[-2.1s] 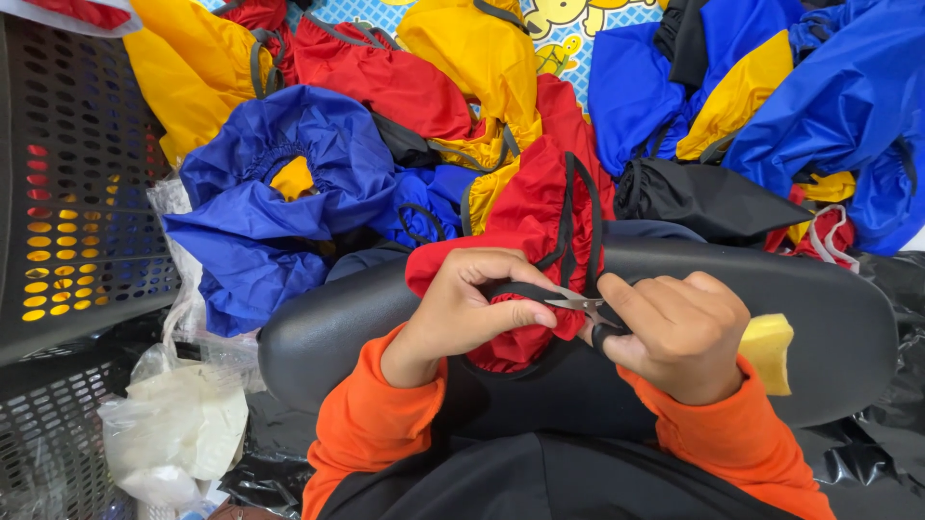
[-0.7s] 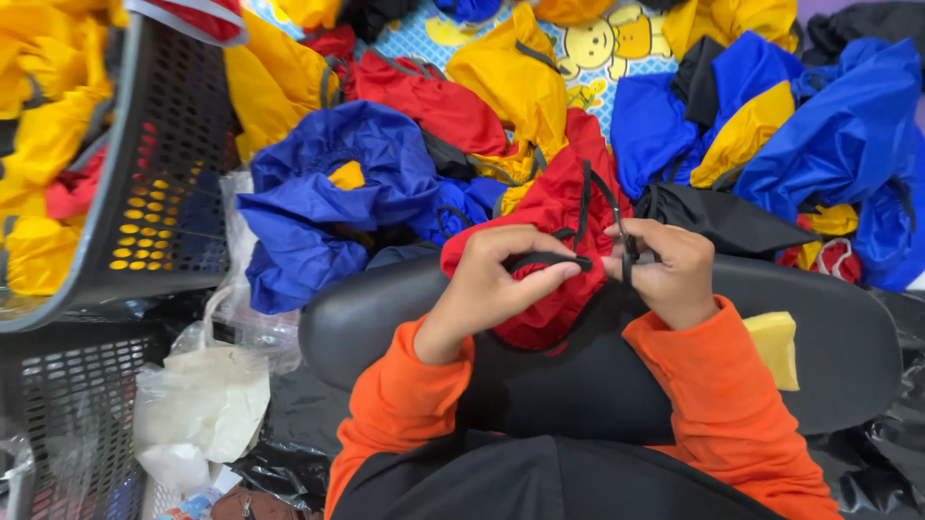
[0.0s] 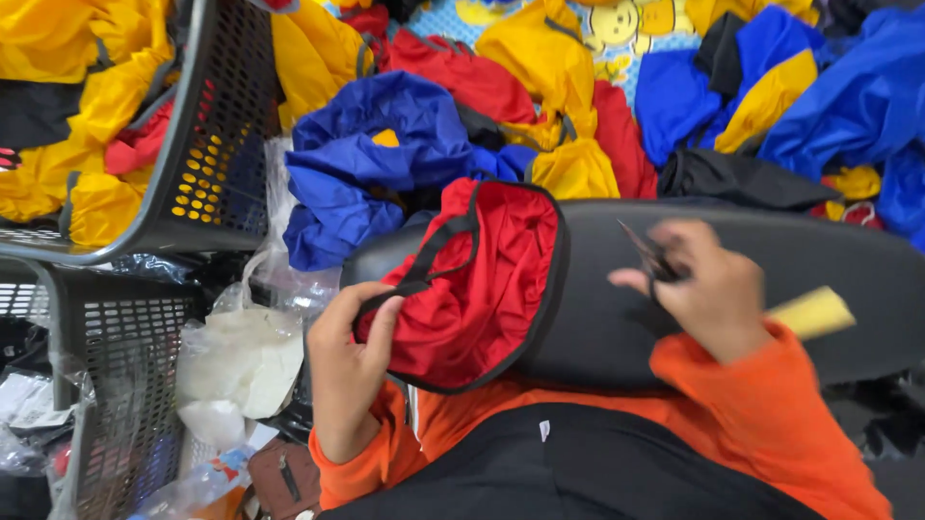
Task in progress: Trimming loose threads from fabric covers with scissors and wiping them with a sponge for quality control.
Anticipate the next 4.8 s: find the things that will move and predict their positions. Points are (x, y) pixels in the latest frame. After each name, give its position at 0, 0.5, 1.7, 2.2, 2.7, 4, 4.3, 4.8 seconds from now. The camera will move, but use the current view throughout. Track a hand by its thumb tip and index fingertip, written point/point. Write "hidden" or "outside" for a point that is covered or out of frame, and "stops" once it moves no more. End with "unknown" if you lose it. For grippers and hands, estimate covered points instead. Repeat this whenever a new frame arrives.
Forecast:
red fabric cover with black trim: (470, 286) (460, 287) (514, 288) (522, 297) (508, 322) (492, 264) (591, 307) (618, 297)
black-handled scissors: (653, 260) (727, 413) (704, 484) hidden hidden (715, 477) stops
left hand: (394, 300)/(396, 293) (369, 313)/(356, 294) (576, 390)/(610, 389) (547, 403)/(567, 402) (550, 495)/(566, 494) (313, 319)/(331, 248) (353, 310)/(370, 250) (453, 273)/(465, 232)
right hand: (619, 283)/(665, 234) (707, 444)/(770, 452) (734, 492)/(731, 485) (712, 475)/(717, 466) (556, 298)/(559, 291) (761, 351)/(739, 330) (856, 302)/(855, 295) (782, 402)/(830, 274)

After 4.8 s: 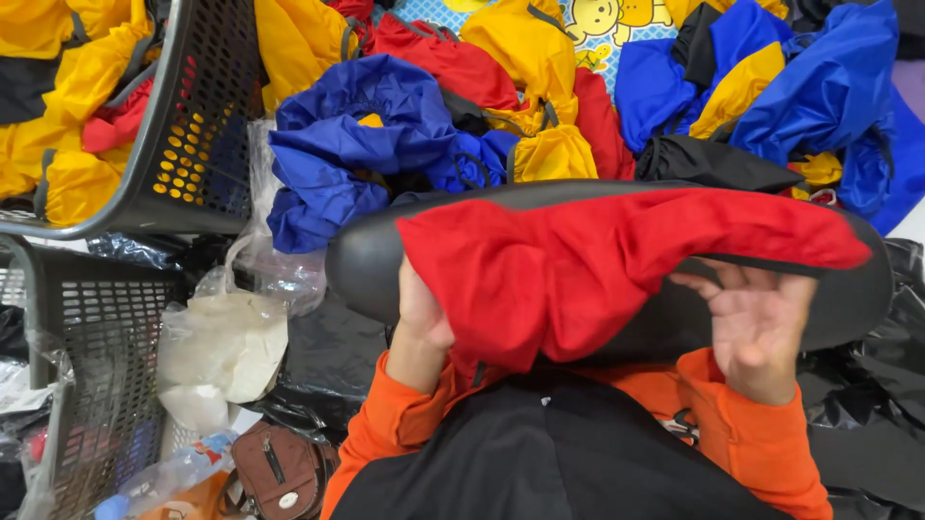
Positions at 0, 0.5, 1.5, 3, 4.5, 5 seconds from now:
red fabric cover with black trim: (593, 260) (603, 216) (567, 213) (620, 245) (527, 251) (538, 259)
left hand: (437, 241)/(449, 204) (521, 234)/(517, 196) (394, 227)/(383, 188) (350, 281)/(362, 265) (322, 286)/(325, 287) (280, 243)/(287, 233)
right hand: (741, 349)/(786, 233) (591, 263)/(609, 217) (749, 202)/(740, 179) unknown

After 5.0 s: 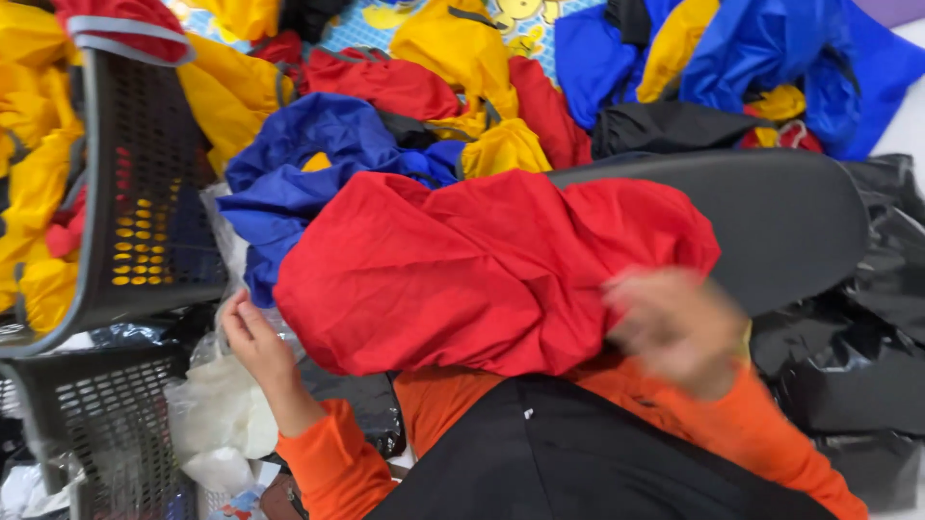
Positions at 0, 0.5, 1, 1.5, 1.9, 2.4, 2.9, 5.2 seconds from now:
red fabric cover with black trim: (491, 274) (486, 283) (571, 283) (588, 255) (577, 243) (571, 224) (571, 242) (595, 246)
yellow sponge: (722, 344) (722, 344) (722, 344) (722, 344) (722, 344) (722, 344) (722, 344) (592, 299)
left hand: (248, 307)/(255, 294) (540, 295)/(537, 243) (555, 292)/(560, 253) (540, 268)/(539, 236) (540, 206)/(527, 180) (513, 161)/(503, 137) (576, 281)/(554, 255) (553, 446)/(558, 364)
right hand: (623, 333)/(611, 302) (677, 244)/(684, 246) outside/(900, 220) (884, 183)/(851, 170) (827, 174)/(808, 154) (799, 173)/(786, 158) (803, 223)/(794, 220) (619, 306)/(615, 282)

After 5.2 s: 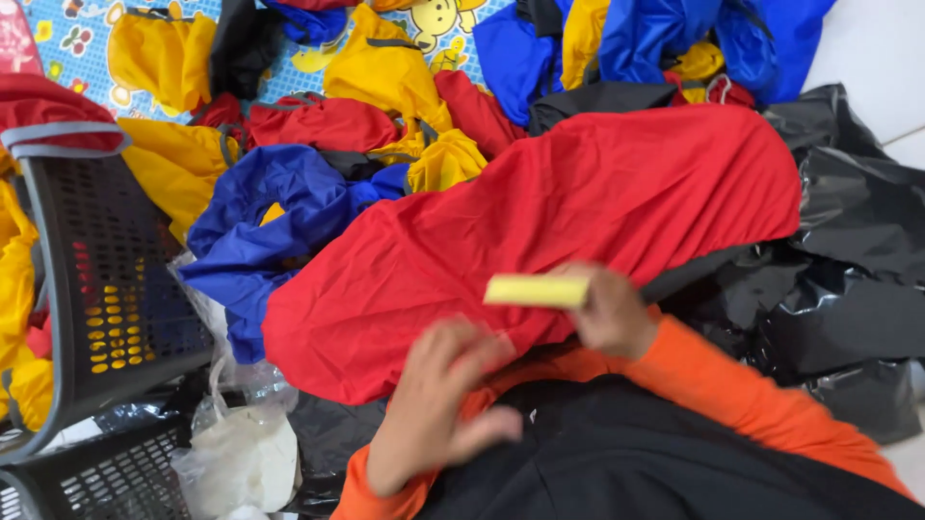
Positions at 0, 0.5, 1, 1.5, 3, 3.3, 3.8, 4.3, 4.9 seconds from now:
red fabric cover with black trim: (535, 238) (522, 258) (522, 248) (538, 271) (517, 263) (508, 260) (515, 263) (506, 262) (495, 225)
yellow sponge: (538, 292) (543, 298) (535, 299) (535, 333) (711, 173) (596, 247) (678, 188) (668, 119) (552, 232)
left hand: (514, 446)/(510, 363) (472, 350)/(491, 323) (459, 222)/(436, 196) (477, 223)/(440, 216) (531, 344)/(492, 285) (529, 325)/(533, 299) (539, 332)/(533, 331) (537, 343)/(520, 339) (554, 231)/(537, 163)
right hand: (569, 293)/(562, 270) (569, 313)/(573, 288) (558, 315)/(566, 296) (566, 344)/(561, 322) (695, 194)/(693, 181) (596, 263)/(581, 264) (670, 213)/(675, 191) (655, 146)/(660, 112) (563, 153)/(552, 111)

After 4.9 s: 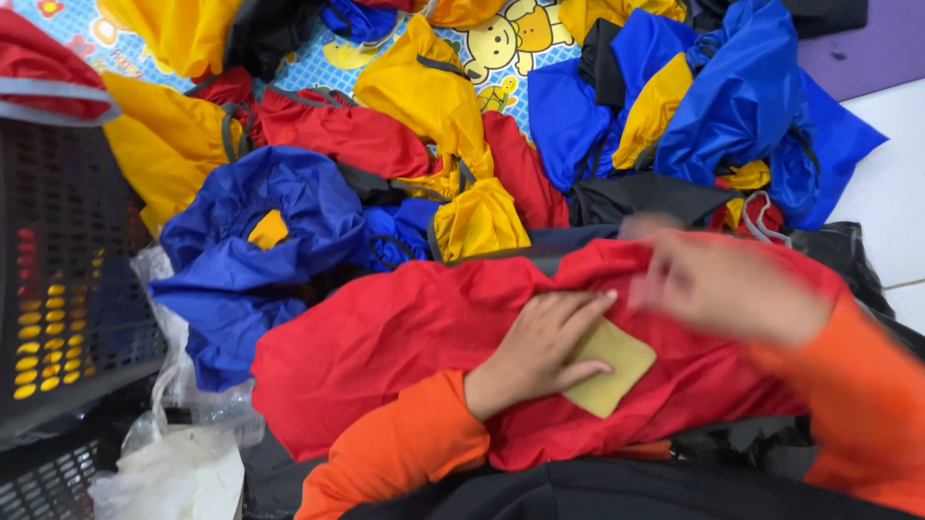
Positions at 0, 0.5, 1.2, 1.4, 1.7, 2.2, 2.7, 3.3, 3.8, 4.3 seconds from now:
red fabric cover with black trim: (549, 347) (531, 299) (512, 353) (534, 370) (542, 383) (561, 398) (547, 385) (546, 415) (567, 400) (568, 393)
yellow sponge: (607, 367) (608, 312) (592, 365) (583, 390) (723, 366) (648, 408) (631, 407) (660, 334) (477, 433) hidden
bunch of blue and yellow fabric covers: (672, 108) (668, 105) (621, 117) (632, 154) stops
left hand: (615, 373)/(612, 297) (589, 320)/(605, 290) (590, 363)/(591, 313) (557, 339)/(568, 324) (563, 423)/(556, 352) (557, 475)/(530, 371) (596, 500)/(600, 440) (531, 463)/(528, 437) (402, 412)/(354, 369) (325, 422)/(281, 391)
right hand: (633, 285)/(624, 230) (609, 33)/outside (550, 193)/(541, 167) (572, 386)/(564, 328) (700, 363)/(749, 322) (651, 409)/(672, 374) (655, 399)/(652, 384) (662, 361)/(683, 329) (496, 458)/(496, 420) unknown

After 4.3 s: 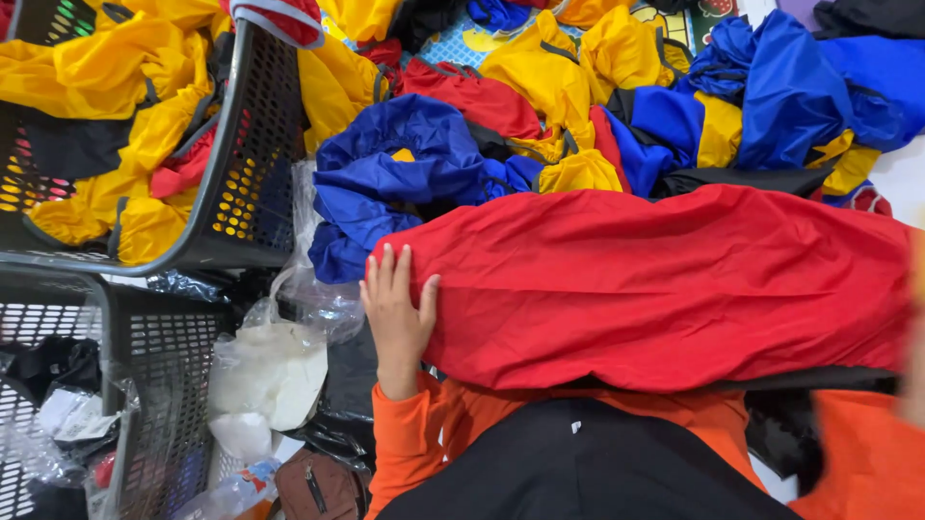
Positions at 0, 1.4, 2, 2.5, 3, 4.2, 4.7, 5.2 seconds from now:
red fabric cover with black trim: (650, 289) (644, 279) (643, 275) (634, 280) (609, 275) (645, 285) (666, 297) (665, 289)
yellow sponge: hidden (796, 289) (595, 323) (541, 280) (615, 188) (922, 295) (731, 281) (622, 265)
left hand: (439, 281)/(411, 251) (437, 271)/(410, 241) (435, 272)/(410, 242) (459, 287)/(412, 248) (451, 298)/(407, 259) (588, 342)/(603, 303) (601, 323)/(606, 294) (561, 296)/(542, 241)

